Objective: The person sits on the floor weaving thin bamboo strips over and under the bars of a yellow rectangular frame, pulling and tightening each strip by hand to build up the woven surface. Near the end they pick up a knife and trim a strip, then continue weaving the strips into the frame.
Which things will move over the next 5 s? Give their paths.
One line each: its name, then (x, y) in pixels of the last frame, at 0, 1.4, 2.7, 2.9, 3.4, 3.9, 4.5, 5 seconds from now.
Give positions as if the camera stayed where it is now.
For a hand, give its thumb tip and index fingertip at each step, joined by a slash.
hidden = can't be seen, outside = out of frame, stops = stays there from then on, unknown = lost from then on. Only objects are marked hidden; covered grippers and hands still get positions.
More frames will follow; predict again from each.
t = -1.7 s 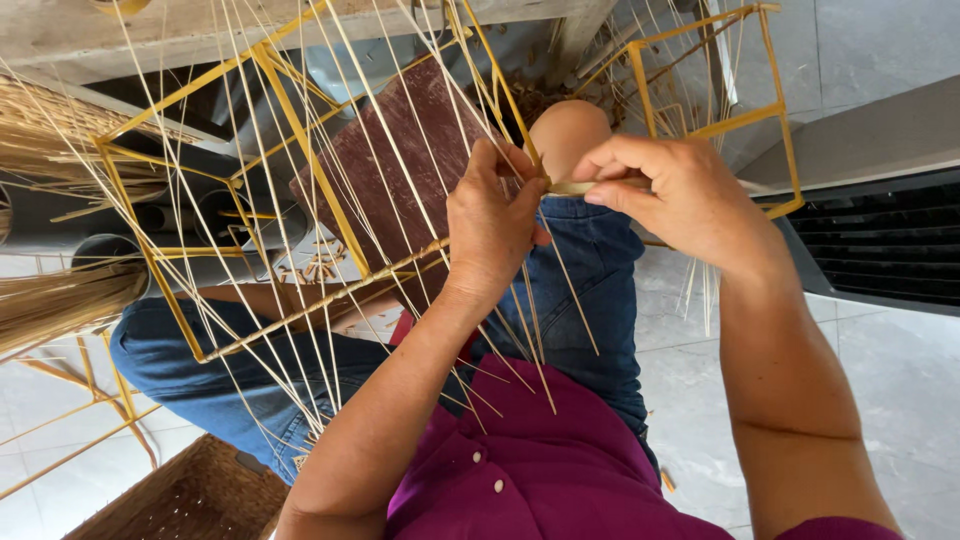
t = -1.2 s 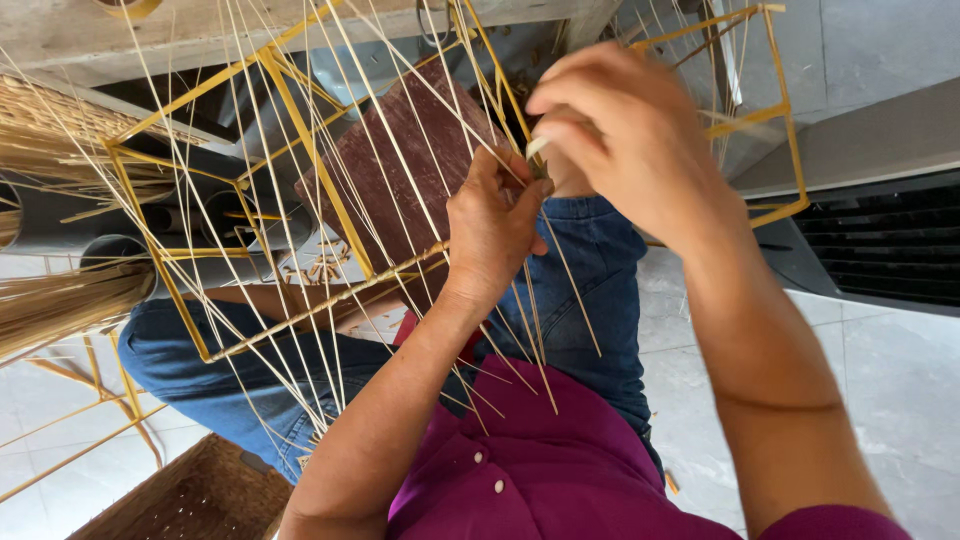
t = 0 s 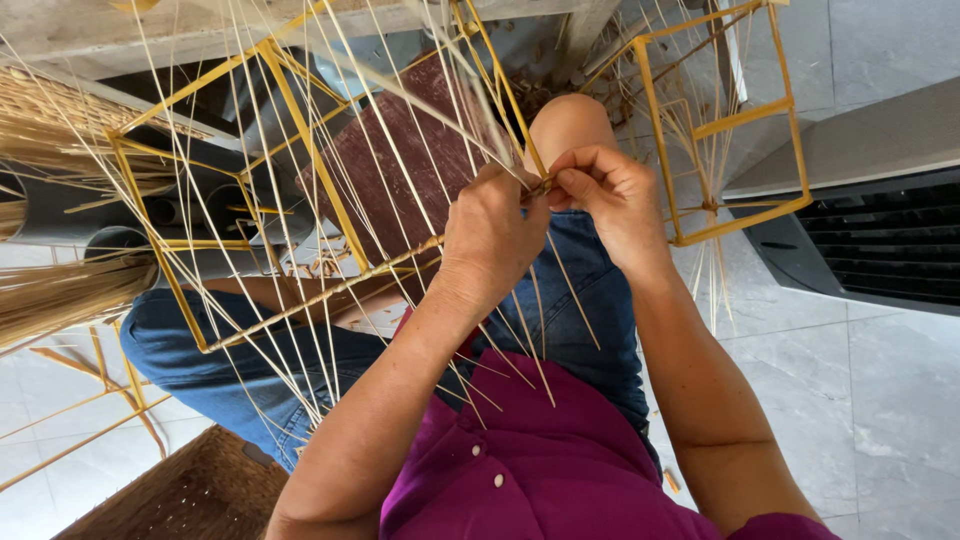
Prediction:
short pale binding strip: (487, 150) (601, 161) (610, 231) (589, 180) (573, 151) (596, 201) (550, 178) (531, 124)
left hand: (539, 192)/(531, 187) (541, 187)/(519, 180) (535, 179)/(533, 185) (534, 182)/(531, 176) (538, 163)/(530, 184) (532, 166)/(521, 185) (535, 162)/(513, 162) (507, 153)/(503, 131)
right hand: (564, 172)/(556, 168) (532, 120)/(523, 140) (589, 183)/(583, 202) (587, 171)/(583, 193) (561, 106)/(550, 113) (571, 147)/(558, 167) (554, 166)/(539, 160) (599, 162)/(570, 174)

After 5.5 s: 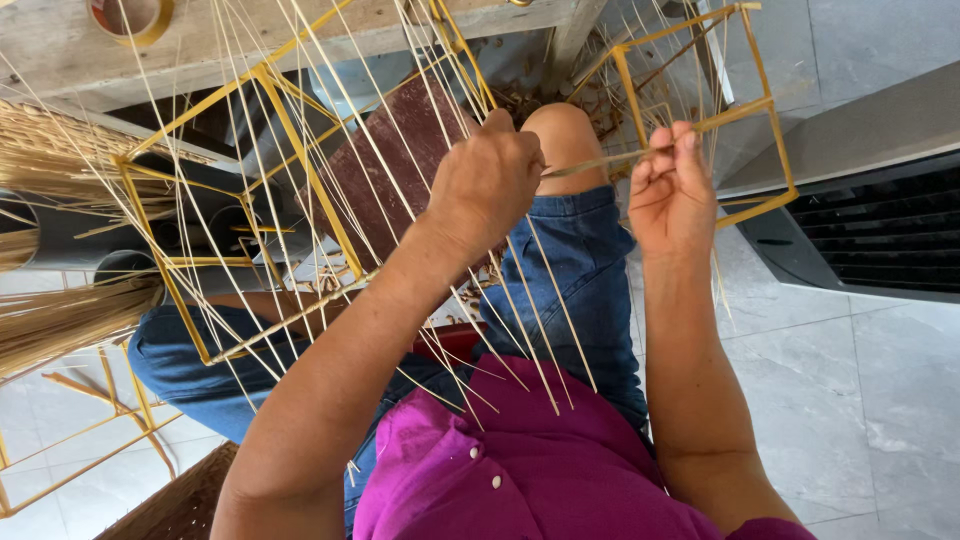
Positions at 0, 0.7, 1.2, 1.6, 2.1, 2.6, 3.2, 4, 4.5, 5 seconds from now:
short pale binding strip: (607, 160) (589, 193) (566, 195) (562, 178) (567, 170) (611, 130) (598, 56) (504, 21) (522, 38) (638, 52)
dark-handled knife: hidden hidden hidden hidden hidden hidden outside outside (638, 165) (594, 210)
left hand: (530, 159)/(522, 165) (548, 159)/(543, 158) (534, 164)/(536, 160) (555, 181)/(538, 156) (543, 158)/(541, 149) (530, 159)/(539, 157) (526, 175)/(534, 155) (535, 138)/(516, 156) (534, 102)/(520, 105) (583, 139)/(560, 136)
right hand: (694, 140)/(683, 134) (608, 234)/(615, 229) (552, 235)/(571, 239) (543, 204)/(546, 192) (550, 197)/(556, 192) (652, 95)/(644, 105) outside outside (674, 214)/(641, 209) (623, 226)/(603, 248)

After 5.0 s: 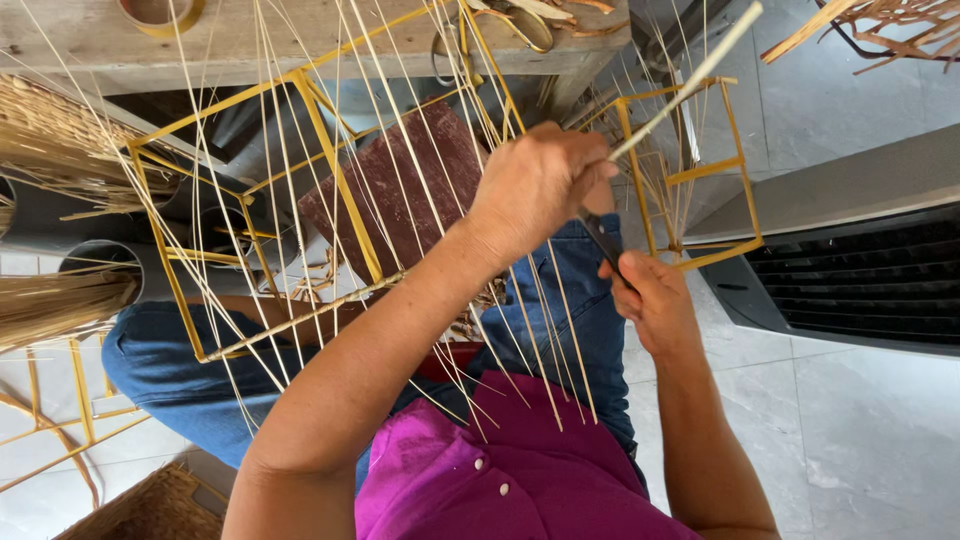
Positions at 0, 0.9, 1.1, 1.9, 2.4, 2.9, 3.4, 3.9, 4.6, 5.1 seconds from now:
yellow rectangular frame with bamboo ribs: (342, 187) (342, 187) (342, 187) (409, 190) (414, 183) (405, 180) (410, 176) (412, 190) (410, 177) (410, 177)
short pale binding strip: (675, 99) outside hidden hidden hidden hidden hidden hidden hidden hidden
dark-handled knife: (600, 237) outside outside outside outside outside outside outside outside hidden
long tan fiber strip: hidden hidden hidden hidden hidden hidden hidden (913, 18) (591, 265) (463, 363)
left hand: (618, 167)/(597, 163) (0, 409)/(18, 400) (29, 438)/outside (237, 313)/(249, 288) (274, 326)/(240, 300) (238, 327)/(219, 318) (255, 326)/(243, 322) (317, 353)/(303, 327) (389, 413)/(417, 368) (323, 380)/(340, 358)
right hand: (631, 252)/(609, 271) (573, 4)/outside (581, 65)/(572, 57) (581, 195)/(578, 164) (586, 206)/(604, 174) (902, 95)/(905, 72) outside (727, 191)/(741, 149) (492, 405)/(492, 346) (473, 373)/(474, 358)

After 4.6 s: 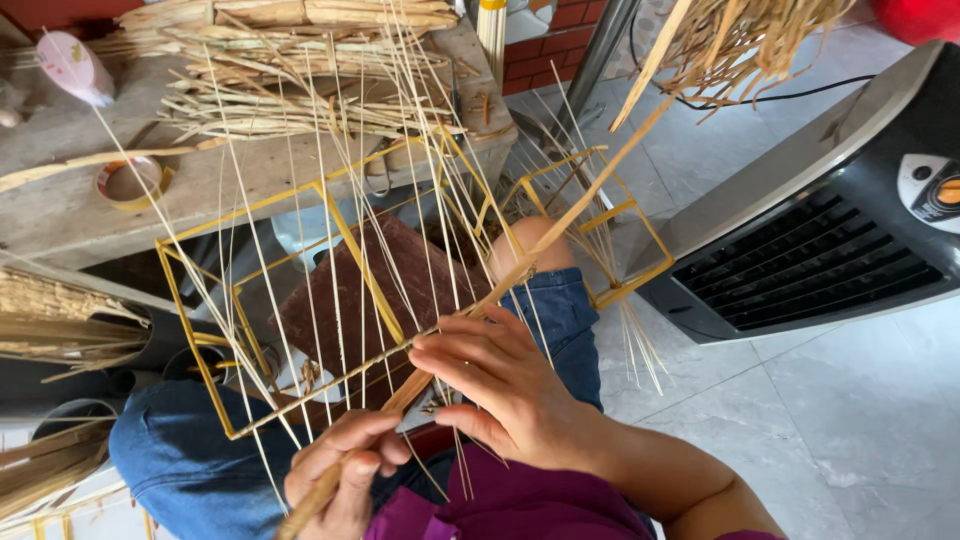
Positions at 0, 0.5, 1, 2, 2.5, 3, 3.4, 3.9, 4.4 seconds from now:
yellow rectangular frame with bamboo ribs: (363, 273) (363, 273) (363, 273) (341, 264) (355, 253) stops
long tan fiber strip: (502, 288) (429, 404) (397, 354) (285, 359) (262, 366) (295, 371) (290, 391) (345, 393) (330, 405)
left hand: (368, 455)/(387, 414) (306, 452)/(320, 432) (220, 459)/(218, 454) (215, 434)/(215, 424) (225, 422)/(254, 403) (213, 401)/(235, 398) (176, 435)/(197, 432) (219, 417)/(210, 409) (202, 421)/(210, 415)
right hand: (449, 416)/(434, 361) (439, 410)/(437, 396) (404, 354)/(398, 338) (284, 363)/(276, 348) (262, 362)/(258, 354) (274, 375)/(274, 368) (275, 398)/(280, 393) (358, 389)/(361, 387) (334, 409)/(337, 404)

